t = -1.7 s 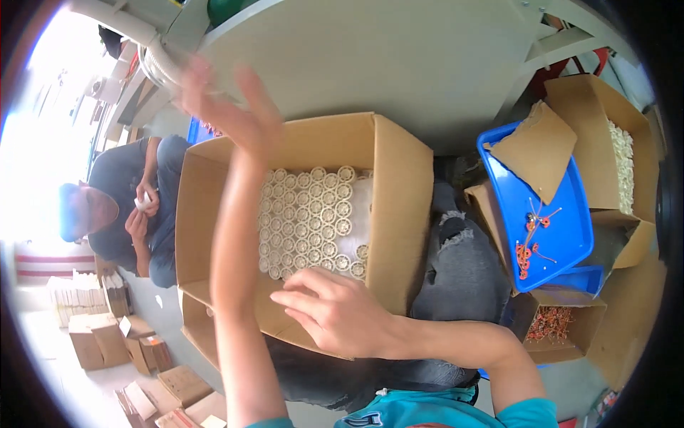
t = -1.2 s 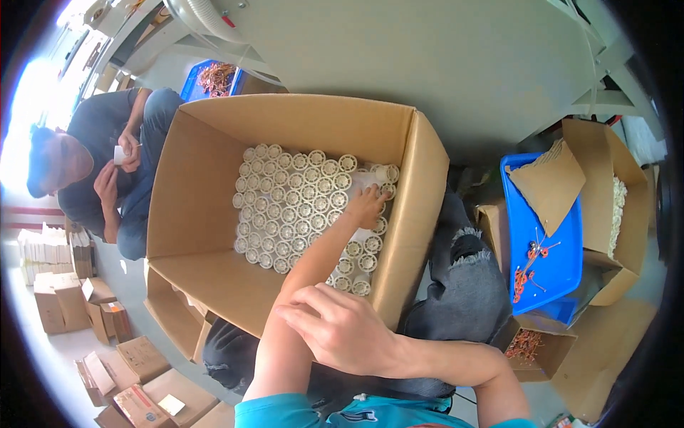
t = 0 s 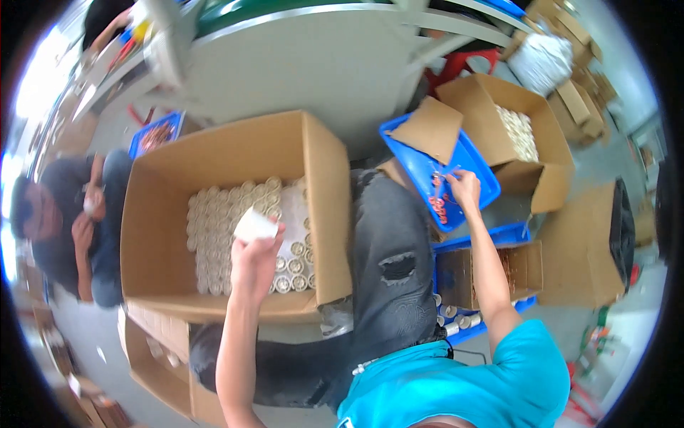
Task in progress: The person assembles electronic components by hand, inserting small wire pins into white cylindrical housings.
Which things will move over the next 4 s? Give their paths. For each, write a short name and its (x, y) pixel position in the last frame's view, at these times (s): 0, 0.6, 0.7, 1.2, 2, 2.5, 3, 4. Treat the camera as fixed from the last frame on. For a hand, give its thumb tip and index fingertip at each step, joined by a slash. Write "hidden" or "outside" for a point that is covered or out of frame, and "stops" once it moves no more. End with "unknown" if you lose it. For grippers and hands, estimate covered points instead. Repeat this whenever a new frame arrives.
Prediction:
white cylindrical housing: (255, 227) (231, 235) (243, 238) (222, 251) (206, 249) (216, 248) (240, 246) (236, 257)
small component with orange wire pins: (447, 177) (439, 136) (344, 179) (241, 223) (224, 252) (223, 252) hidden hidden
left hand: (269, 240)/(261, 217) (260, 238)/(244, 219) (272, 243)/(249, 217) (248, 259)/(223, 242) (225, 237)/(194, 232) (230, 239)/(202, 232) (252, 243)/(232, 226) (248, 248)/(231, 235)
right hand: (449, 177)/(454, 173) (446, 134)/(447, 126) (366, 163)/(365, 156) (253, 218)/(243, 209) (249, 248)/(237, 239) (245, 248)/(231, 241) (245, 251)/(233, 244) (240, 258)/(232, 254)

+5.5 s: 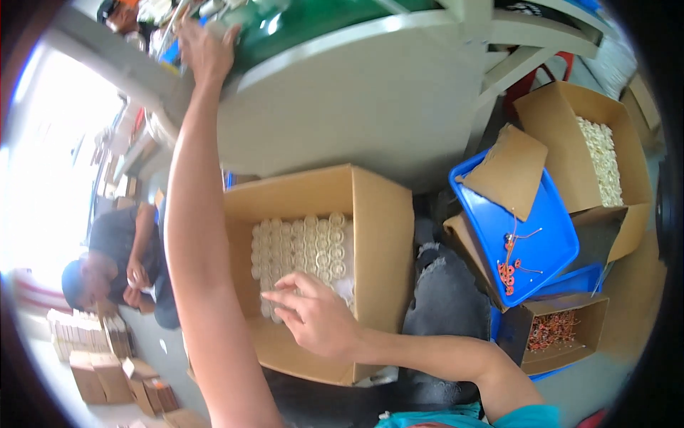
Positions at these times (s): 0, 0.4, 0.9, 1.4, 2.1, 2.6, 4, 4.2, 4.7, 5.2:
white cylindrical housing: (377, 234) (377, 234) (362, 231) (343, 227) (292, 280) (307, 289) (276, 319) (266, 321) (273, 323) (302, 314)
left hand: (239, 24)/(193, 14) (344, 221)/(339, 203) (385, 241)/(389, 225) (351, 237)/(339, 221) (296, 287)/(297, 265) (313, 308)/(309, 282) (293, 308)/(263, 301) (288, 306)/(256, 302) (291, 307)/(261, 305) (309, 307)/(293, 299)
right hand: (284, 311)/(271, 294) (290, 365)/(281, 356) (299, 352)/(285, 344) (298, 319)/(295, 312) (527, 211)/(533, 200) (597, 167)/(604, 154) (309, 323)/(297, 321) (309, 332)/(299, 329) (306, 334)/(298, 329) (301, 328)/(294, 323)

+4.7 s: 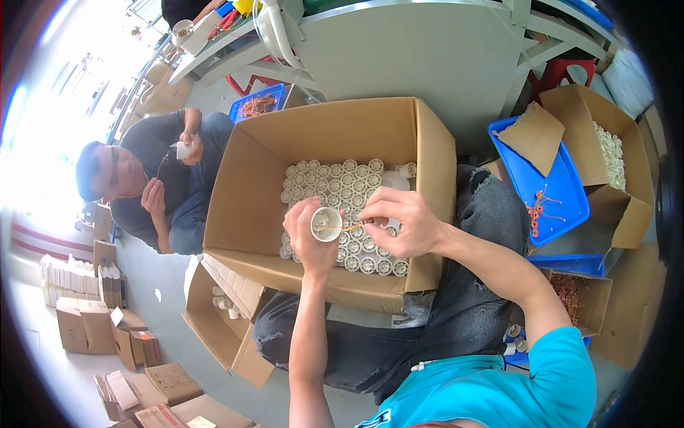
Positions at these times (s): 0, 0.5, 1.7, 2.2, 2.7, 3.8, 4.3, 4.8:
white cylindrical housing: (326, 225) (355, 221) (357, 219) (359, 219) (372, 210) (356, 211) (353, 215) (347, 218)
left hand: (343, 213)/(317, 202) (358, 219)/(350, 201) (361, 217)/(353, 200) (365, 217)/(357, 200) (375, 212)/(366, 192) (367, 212)/(356, 194) (364, 212)/(355, 195) (354, 211)/(344, 196)
right hand: (369, 227)/(364, 218) (357, 229)/(353, 220) (357, 226)/(351, 218) (360, 226)/(351, 217) (373, 215)/(364, 208) (357, 216)/(350, 207) (358, 219)/(353, 210) (351, 222)/(342, 215)

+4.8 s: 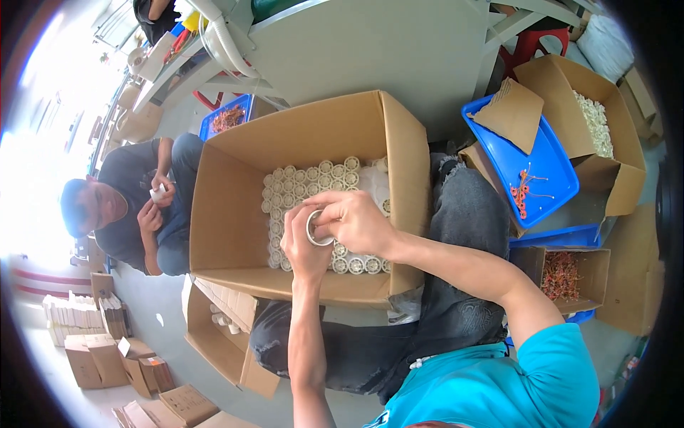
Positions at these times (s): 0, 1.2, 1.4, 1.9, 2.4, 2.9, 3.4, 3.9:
white cylindrical housing: (320, 227) (310, 229) (312, 229) (316, 229) (317, 231) (315, 224) outside hidden
left hand: (326, 218)/(312, 206) (324, 222)/(309, 206) (330, 222)/(311, 207) (329, 221)/(313, 207) (323, 223)/(311, 209) (325, 216)/(311, 201) outside outside
right hand: (324, 231)/(313, 225) (322, 230)/(311, 226) (324, 230)/(312, 223) (323, 230)/(314, 225) (321, 232)/(309, 227) (320, 228)/(312, 219) (335, 194)/(330, 176) (397, 145)/(391, 128)

